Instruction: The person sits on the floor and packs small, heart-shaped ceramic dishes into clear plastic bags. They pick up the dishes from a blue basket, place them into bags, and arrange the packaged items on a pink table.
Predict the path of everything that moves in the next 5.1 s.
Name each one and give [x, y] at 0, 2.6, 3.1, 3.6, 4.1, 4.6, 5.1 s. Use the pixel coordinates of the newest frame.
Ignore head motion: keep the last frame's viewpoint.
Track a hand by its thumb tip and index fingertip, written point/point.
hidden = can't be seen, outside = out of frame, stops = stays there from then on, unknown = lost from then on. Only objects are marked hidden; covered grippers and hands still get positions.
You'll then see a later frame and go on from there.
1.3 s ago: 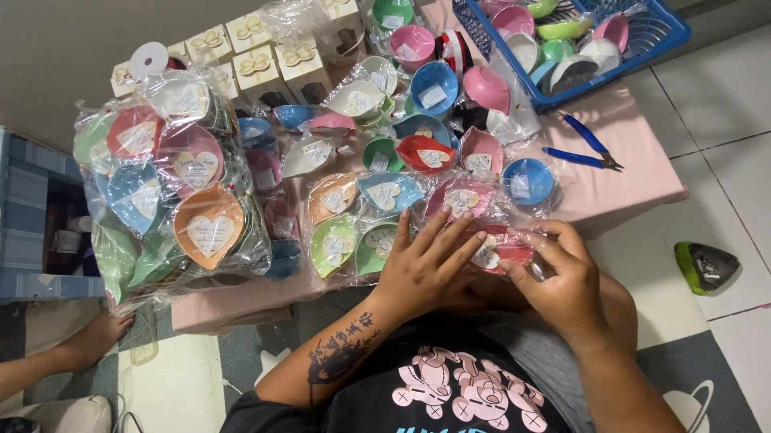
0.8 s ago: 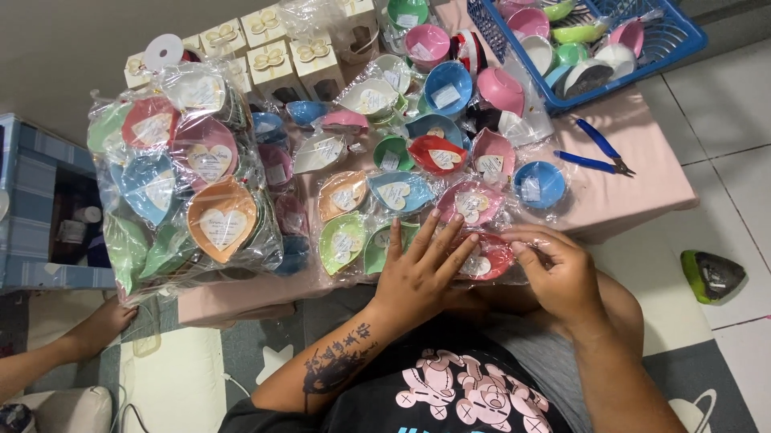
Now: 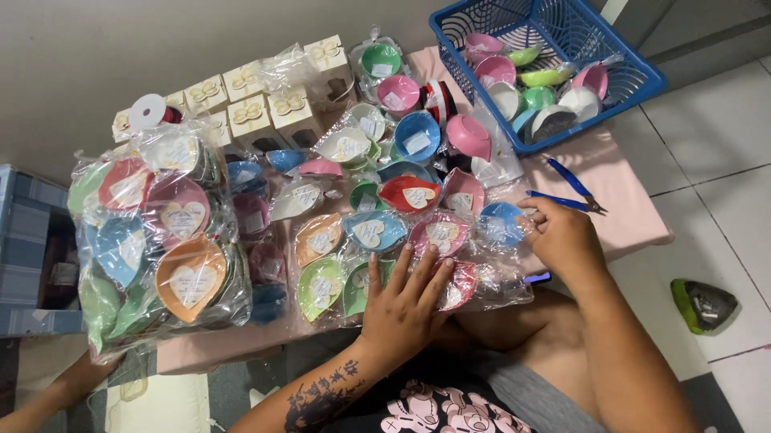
round blue dish in plastic wrap: [502, 225] [513, 107] stops
left hand: [453, 306]/[451, 263] outside outside/[309, 432] [331, 432]/outside [415, 376]/[414, 364] [452, 327]/[443, 310] [443, 301]/[445, 283]

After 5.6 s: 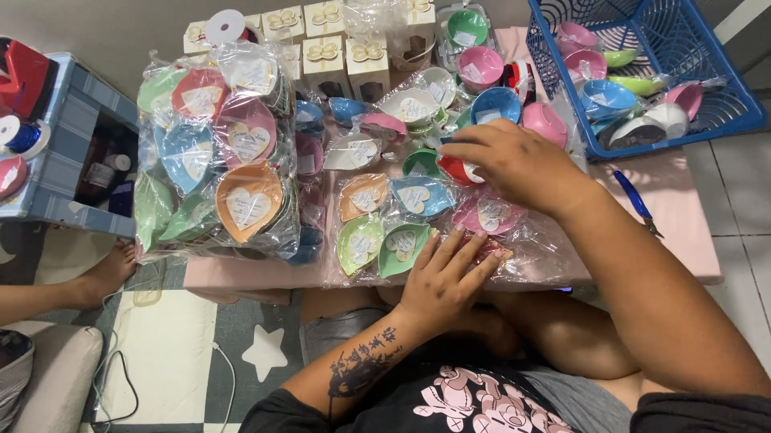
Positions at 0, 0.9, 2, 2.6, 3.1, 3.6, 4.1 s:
red leaf-shaped dish with heart tag: [464, 167] [606, 178] [515, 230] [481, 213] [467, 220] [450, 221] [444, 218]
left hand: [509, 314]/[501, 253] [510, 299]/[519, 261] [519, 271]/[526, 246] [513, 266]/[528, 247] [458, 266]/[445, 220] [442, 250]/[446, 236] [455, 245]/[458, 241]
right hand: [481, 170]/[452, 154] [659, 188]/[665, 182] [548, 247]/[552, 225] [521, 249]/[512, 225] [523, 250]/[521, 216] [504, 242]/[485, 216] [485, 246]/[473, 228]

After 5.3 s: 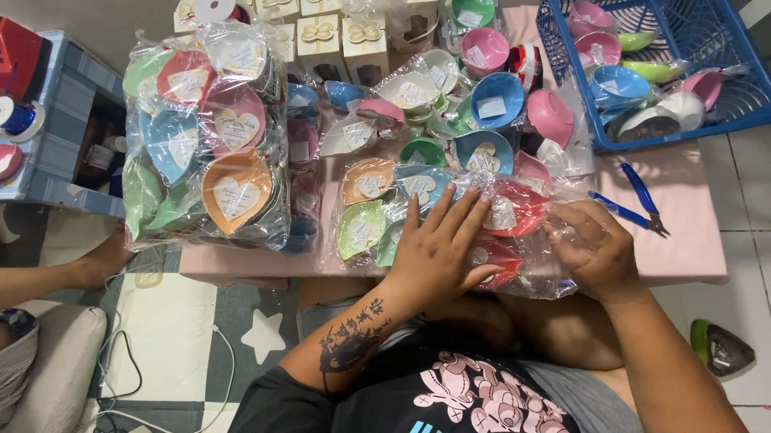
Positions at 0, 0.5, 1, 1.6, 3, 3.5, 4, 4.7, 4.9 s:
clear plastic bag of colorful dishes: [443, 225] [446, 224] [446, 222] [446, 225] [449, 228] [451, 229] [456, 232] stops
red leaf-shaped dish with heart tag: [510, 209] [508, 212] [512, 210] [515, 213] [515, 209] [510, 208] [505, 210] [498, 212] [492, 212]
left hand: [498, 268]/[484, 200] [505, 260]/[495, 190] [513, 241]/[504, 182] [520, 237]/[521, 184] [534, 256]/[544, 201] [531, 254]/[539, 201] [540, 231]/[548, 181] [528, 182]/[525, 173] [525, 178]/[522, 170]
right hand: [550, 227]/[552, 214] [520, 234]/[536, 197] [520, 232]/[526, 205] [545, 231]/[539, 204] [580, 227]/[553, 227] [576, 273]/[579, 240] [562, 312]/[547, 305] [526, 286]/[512, 275] [527, 290]/[517, 272]

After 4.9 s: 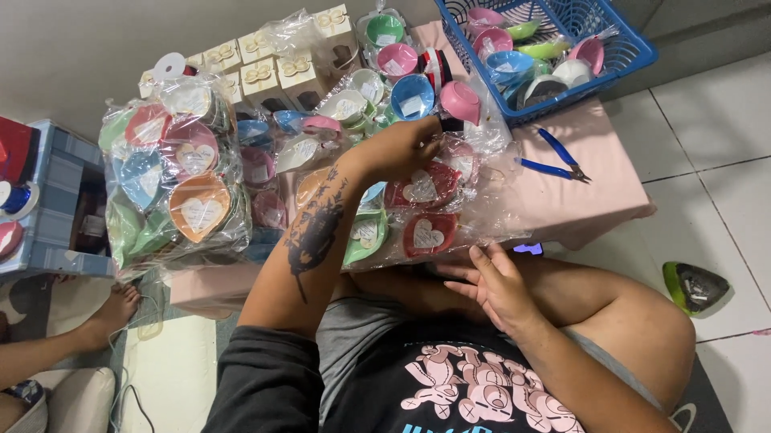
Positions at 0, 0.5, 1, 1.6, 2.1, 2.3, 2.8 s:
clear plastic bag of colorful dishes: [400, 212] [385, 197] [376, 169] [380, 172] [379, 177] [384, 179] [393, 178]
red leaf-shaped dish with heart tag: [425, 186] [389, 166] [349, 165] [354, 177] [352, 182] [357, 185] [368, 177]
left hand: [438, 148]/[439, 144] [372, 104]/[360, 115] [295, 147]/[299, 118] [354, 137]/[351, 104] [339, 120]/[342, 97] [361, 129]/[352, 104] [368, 129]/[353, 86]
right hand: [473, 248]/[467, 238] [455, 179]/[456, 157] [410, 94]/[404, 86] [417, 82]/[408, 92] [412, 99]/[415, 108] [416, 97]/[412, 112] [441, 92]/[436, 115]

